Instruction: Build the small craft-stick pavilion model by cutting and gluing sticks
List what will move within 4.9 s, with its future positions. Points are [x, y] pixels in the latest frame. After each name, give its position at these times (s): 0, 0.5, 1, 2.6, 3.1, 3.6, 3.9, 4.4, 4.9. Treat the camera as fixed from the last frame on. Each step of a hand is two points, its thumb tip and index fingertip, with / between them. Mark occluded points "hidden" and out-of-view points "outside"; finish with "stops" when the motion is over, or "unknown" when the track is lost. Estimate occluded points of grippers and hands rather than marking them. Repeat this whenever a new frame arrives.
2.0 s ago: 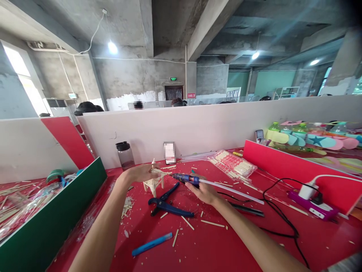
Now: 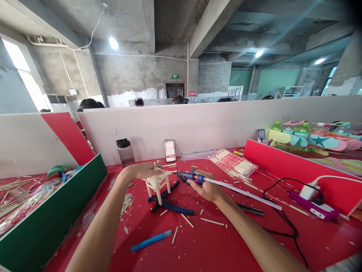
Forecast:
craft-stick pavilion model: [157, 182] [157, 181] [156, 180] [149, 174] [149, 175] stops
blue hot glue gun: [193, 178] [193, 178] [195, 173] [206, 163] [202, 170] [195, 171] [202, 175] stops
left hand: [165, 171]/[166, 171] [164, 171]/[165, 170] [165, 171]/[165, 168] [156, 169]/[154, 163] unknown
right hand: [189, 180]/[197, 184] [189, 180]/[196, 184] [191, 175]/[193, 178] [203, 171]/[206, 172] [201, 177]/[204, 179] [193, 179]/[191, 180] [180, 198]/[179, 202] stops

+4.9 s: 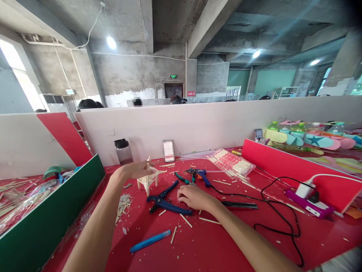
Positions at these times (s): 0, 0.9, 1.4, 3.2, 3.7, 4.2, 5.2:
craft-stick pavilion model: [148, 178] [148, 177] [148, 177] [148, 177] [148, 177] [158, 181] [162, 188]
left hand: [157, 173]/[155, 166] [156, 174]/[154, 166] [157, 173]/[154, 166] [157, 172]/[155, 167] [157, 172]/[156, 166] [167, 169]/[165, 166] [174, 172]/[172, 174]
right hand: [180, 198]/[180, 202] [179, 199]/[180, 201] [182, 199]/[181, 202] [181, 199]/[181, 201] [180, 200]/[180, 202] [185, 177]/[183, 179] [188, 178]/[185, 179]

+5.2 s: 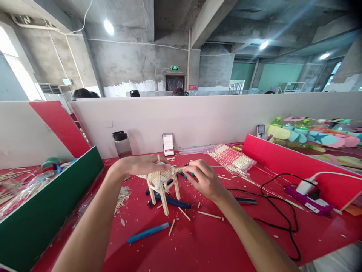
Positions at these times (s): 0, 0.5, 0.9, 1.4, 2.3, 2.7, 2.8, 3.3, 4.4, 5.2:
craft-stick pavilion model: [160, 182] [160, 183] [160, 182] [160, 183] [160, 183] [160, 184] [160, 184] [160, 183] [160, 183] [160, 170]

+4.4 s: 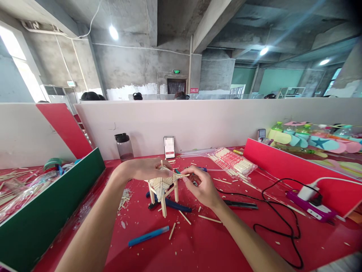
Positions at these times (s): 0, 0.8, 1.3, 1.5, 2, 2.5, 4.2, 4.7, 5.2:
craft-stick pavilion model: [162, 186] [161, 172] [160, 168] [158, 170] [153, 169] [149, 169] stops
left hand: [173, 173]/[173, 170] [169, 174]/[170, 150] [164, 174]/[167, 151] [163, 175]/[166, 157] [155, 172]/[163, 160] [151, 165]/[154, 158] [121, 200]/[125, 197] unknown
right hand: [184, 178]/[181, 176] [184, 179]/[183, 176] [178, 183]/[177, 183] [176, 185]/[174, 186] [176, 184]/[173, 185] [173, 212]/[172, 204] [172, 213]/[168, 200] [174, 209]/[169, 198] [174, 209]/[170, 199]

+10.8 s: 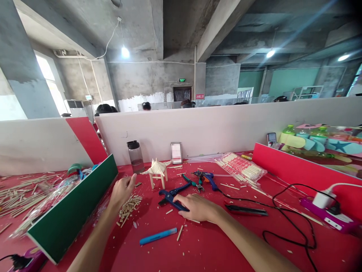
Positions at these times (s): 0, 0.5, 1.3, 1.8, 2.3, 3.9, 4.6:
left hand: [137, 177]/[131, 188] [135, 180]/[135, 184] [134, 184]/[134, 186] [134, 183]/[133, 189] [133, 186]/[136, 185] [126, 217]/[125, 218] [135, 192]/[133, 196]

